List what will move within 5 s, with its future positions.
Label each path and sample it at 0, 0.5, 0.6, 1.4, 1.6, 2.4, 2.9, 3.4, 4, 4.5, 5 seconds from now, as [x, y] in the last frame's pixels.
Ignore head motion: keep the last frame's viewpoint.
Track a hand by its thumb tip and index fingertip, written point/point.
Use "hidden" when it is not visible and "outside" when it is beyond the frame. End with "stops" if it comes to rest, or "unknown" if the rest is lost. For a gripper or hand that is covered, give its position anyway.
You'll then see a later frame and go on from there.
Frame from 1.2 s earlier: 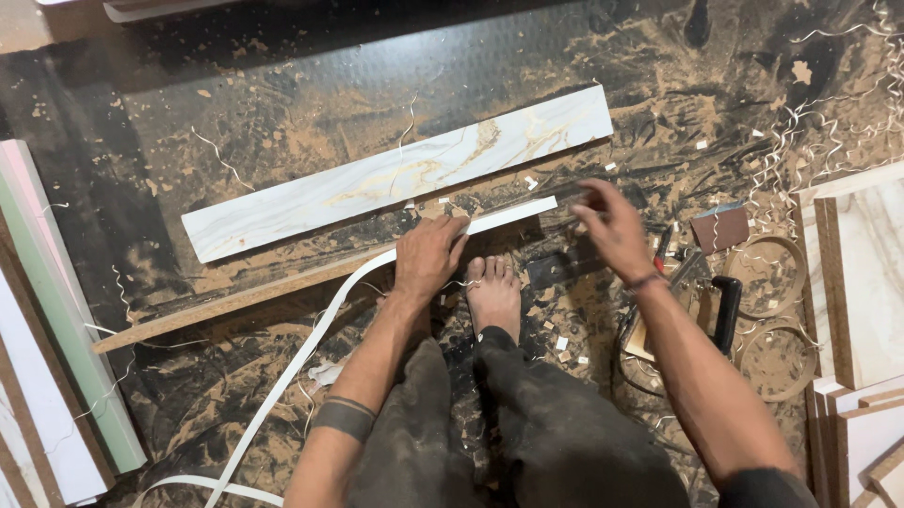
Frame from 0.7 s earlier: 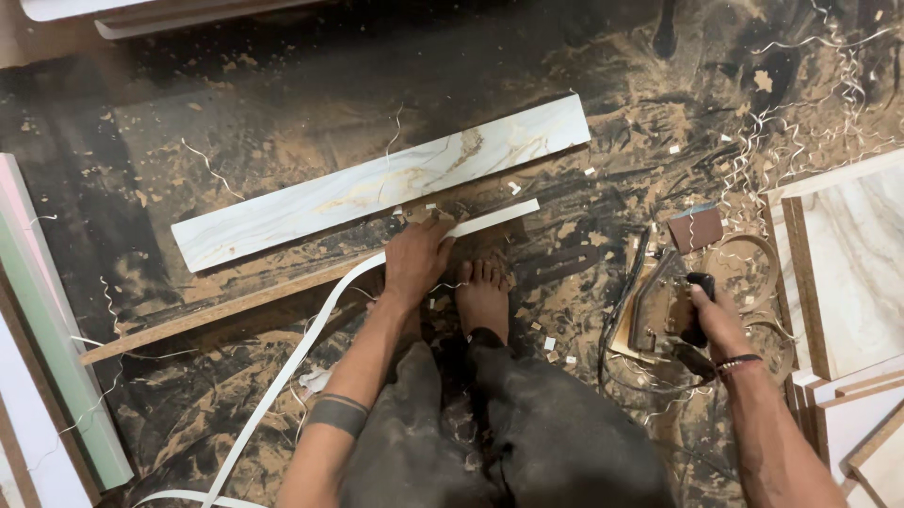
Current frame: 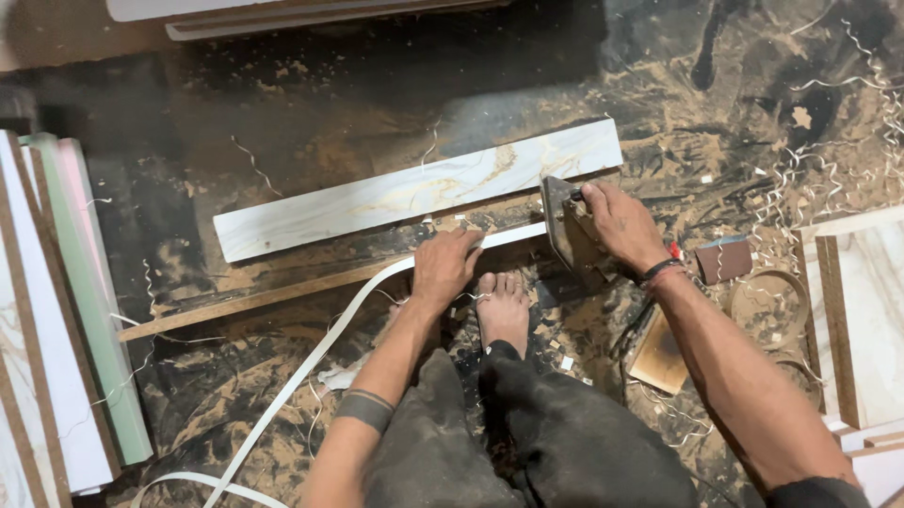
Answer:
clothes iron with black handle: [576, 226] [499, 238] [479, 241] [555, 226] [470, 243] [549, 226] [457, 248] [379, 267] [500, 237] [522, 227] [391, 256]
white edge banding strip: [353, 306] [347, 317] [339, 323] [339, 331] [300, 326] [276, 320] [273, 337] [274, 335] [274, 328] stops
left hand: [481, 252]/[479, 238] [449, 257]/[446, 242] [433, 262]/[429, 249] [425, 264]/[427, 253] [408, 269]/[406, 256] [345, 285]/[354, 271] [356, 284]/[355, 272] [342, 286]/[342, 275] [336, 286]/[340, 277] [338, 285]/[340, 279] [331, 288]/[336, 274]
right hand: [590, 187]/[591, 197] [493, 198]/[507, 210] [471, 205]/[487, 213] [563, 186]/[572, 188] [466, 207]/[482, 213] [561, 190]/[564, 189] [455, 215]/[467, 220] [361, 247]/[387, 242] [506, 205]/[510, 204] [531, 193]/[536, 195] [378, 240]/[397, 232]

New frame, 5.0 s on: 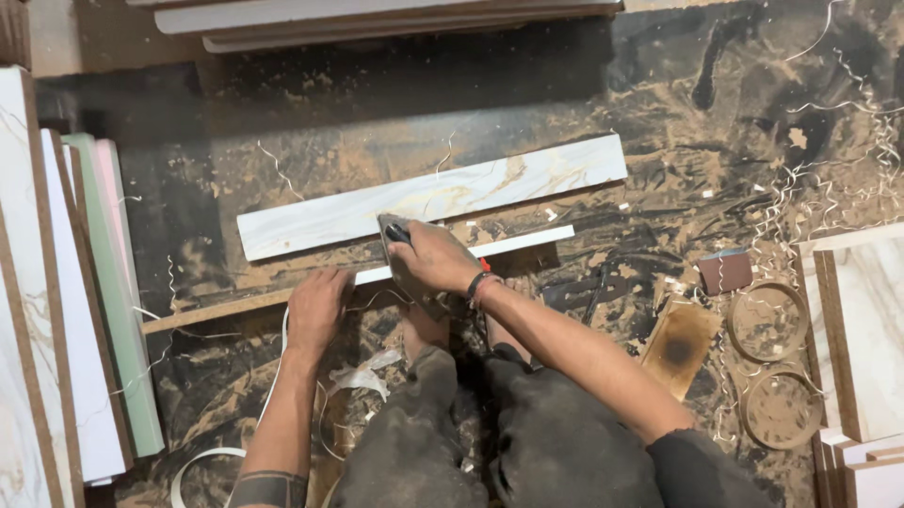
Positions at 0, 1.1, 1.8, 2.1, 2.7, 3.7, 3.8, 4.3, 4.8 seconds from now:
clothes iron with black handle: [405, 258] [457, 253] [557, 238] [662, 313] [701, 342] stops
long narrow board with raw brown edge: [362, 281] [363, 279] [359, 281] [352, 281] [365, 279] [425, 283] stops
white edge banding strip: [285, 325] [284, 322] [352, 280] [350, 279] [364, 275] [342, 331] stops
left hand: [344, 291]/[349, 276] [346, 286]/[351, 275] [340, 294]/[346, 274] [340, 291]/[345, 275] [348, 294]/[358, 267] [401, 299]/[411, 278] [399, 303]/[410, 282] [410, 299]/[421, 277] [408, 299]/[418, 279]
right hand: [393, 244]/[410, 238] [447, 223]/[455, 225] [559, 212]/[561, 209] [678, 275]/[673, 289] [674, 281]/[697, 269] [623, 210]/[629, 222] [631, 210]/[632, 215] [487, 248]/[490, 246] [585, 217]/[589, 216]

